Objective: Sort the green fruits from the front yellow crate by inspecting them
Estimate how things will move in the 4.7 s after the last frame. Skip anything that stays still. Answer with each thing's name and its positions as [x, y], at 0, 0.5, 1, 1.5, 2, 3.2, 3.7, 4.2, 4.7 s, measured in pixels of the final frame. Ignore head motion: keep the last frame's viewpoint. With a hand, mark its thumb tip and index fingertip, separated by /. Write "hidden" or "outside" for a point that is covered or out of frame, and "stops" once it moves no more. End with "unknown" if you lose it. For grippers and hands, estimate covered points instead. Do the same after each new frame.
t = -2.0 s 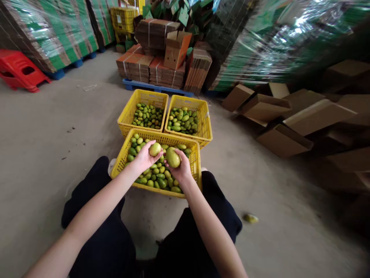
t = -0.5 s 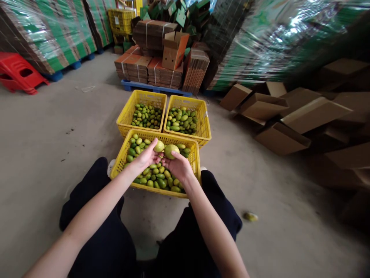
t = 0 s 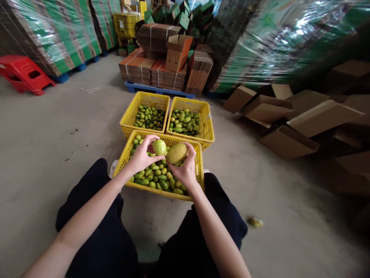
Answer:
small yellow-green mango: [160, 148] [156, 150] [153, 156] [152, 151] [154, 149] [161, 152] [158, 150] [161, 152] [160, 149]
large yellow-green mango: [177, 154] [170, 155] [172, 157] [170, 159] [171, 160] [175, 154] [175, 157] stops
left hand: [164, 159]/[159, 140] [161, 160]/[159, 141] [155, 145]/[158, 149] [152, 141]/[155, 145] [151, 143]/[160, 145] [163, 157]/[165, 147] [162, 148]/[159, 145] [160, 144]/[167, 144] [162, 138]/[166, 143]
right hand: [169, 161]/[183, 142] [163, 168]/[174, 142] [175, 149]/[173, 149] [170, 151]/[168, 151] [175, 149]/[167, 152] [170, 156]/[176, 147] [178, 148]/[179, 146] [177, 148]/[174, 151] [182, 144]/[176, 148]

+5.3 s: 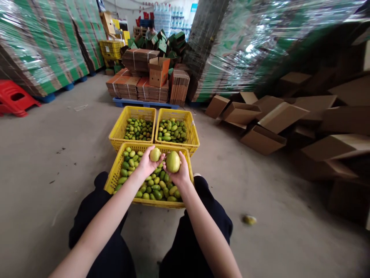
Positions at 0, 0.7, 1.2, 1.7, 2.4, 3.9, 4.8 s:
small yellow-green mango: [155, 154] [153, 153] [149, 153] [148, 152] [144, 160] hidden hidden
large yellow-green mango: [173, 161] [168, 160] [166, 156] [163, 156] [167, 161] [167, 190] hidden
left hand: [155, 148]/[157, 150] [149, 149]/[160, 153] [156, 160]/[149, 147] [147, 155]/[147, 146] [142, 149]/[149, 154] [129, 189]/[130, 194] [129, 189]/[129, 194]
right hand: [177, 151]/[171, 154] [172, 152]/[162, 156] [159, 162]/[171, 148] [162, 160]/[167, 149] [172, 150]/[161, 153] [162, 174]/[161, 175] [152, 184]/[153, 181]

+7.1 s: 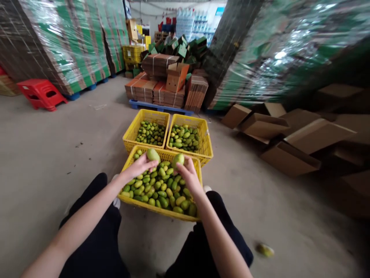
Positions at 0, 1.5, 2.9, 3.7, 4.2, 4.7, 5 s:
dark green mango: [178, 161] [172, 165] [173, 167] [172, 169] [172, 169] [165, 165] [167, 165]
light green mango: [153, 156] [159, 161] [155, 159] [157, 164] [159, 167] [153, 162] [156, 162]
left hand: [160, 161]/[157, 159] [164, 166]/[162, 155] [156, 153]/[160, 156] [162, 159]/[166, 157] [163, 167]/[162, 164] [160, 167]/[157, 155] [161, 167]/[157, 154]
right hand: [177, 162]/[181, 159] [170, 168]/[174, 159] [176, 162]/[172, 161] unknown

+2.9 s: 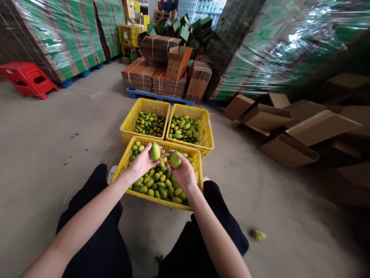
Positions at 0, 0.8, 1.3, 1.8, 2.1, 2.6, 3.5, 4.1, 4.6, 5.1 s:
dark green mango: [175, 160] [173, 161] [172, 162] [165, 157] [168, 157] [168, 157] [173, 163] [184, 163] [179, 163] hidden
light green mango: [155, 151] [157, 156] [158, 159] [153, 154] [156, 154] [158, 153] [149, 155] [166, 156] [162, 156] [147, 153]
left hand: [155, 144]/[160, 148] [162, 151]/[166, 149] [163, 160]/[162, 156] [160, 160]/[157, 147] [161, 160]/[157, 146] [157, 153]/[158, 148] [150, 148]/[156, 148] [164, 146]/[170, 148] [162, 147]/[163, 144] [151, 146]/[152, 144]

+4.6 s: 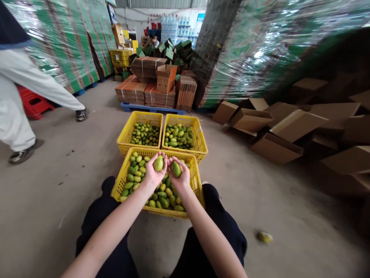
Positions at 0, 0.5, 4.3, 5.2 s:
light green mango: [158, 164] [144, 162] hidden hidden
left hand: [158, 155]/[159, 152] [148, 155]/[148, 153] [135, 180]/[136, 184] unknown

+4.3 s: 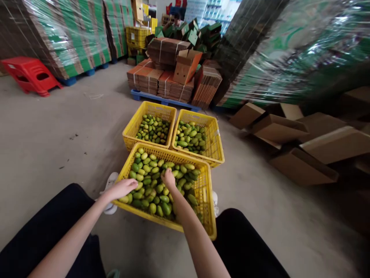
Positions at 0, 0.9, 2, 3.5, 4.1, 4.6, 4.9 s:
olive-green mango: hidden [211, 214] [199, 201] [185, 186] [180, 192] stops
oblong yellow-green mango: hidden hidden [178, 167] [169, 180] [165, 186] [157, 180] [157, 182]
right hand: [162, 175]/[163, 172] [208, 199]/[204, 202] [200, 196]/[195, 190] [179, 190]/[182, 179] [181, 187]/[183, 186] [177, 182]/[172, 184] [180, 177]/[175, 183]

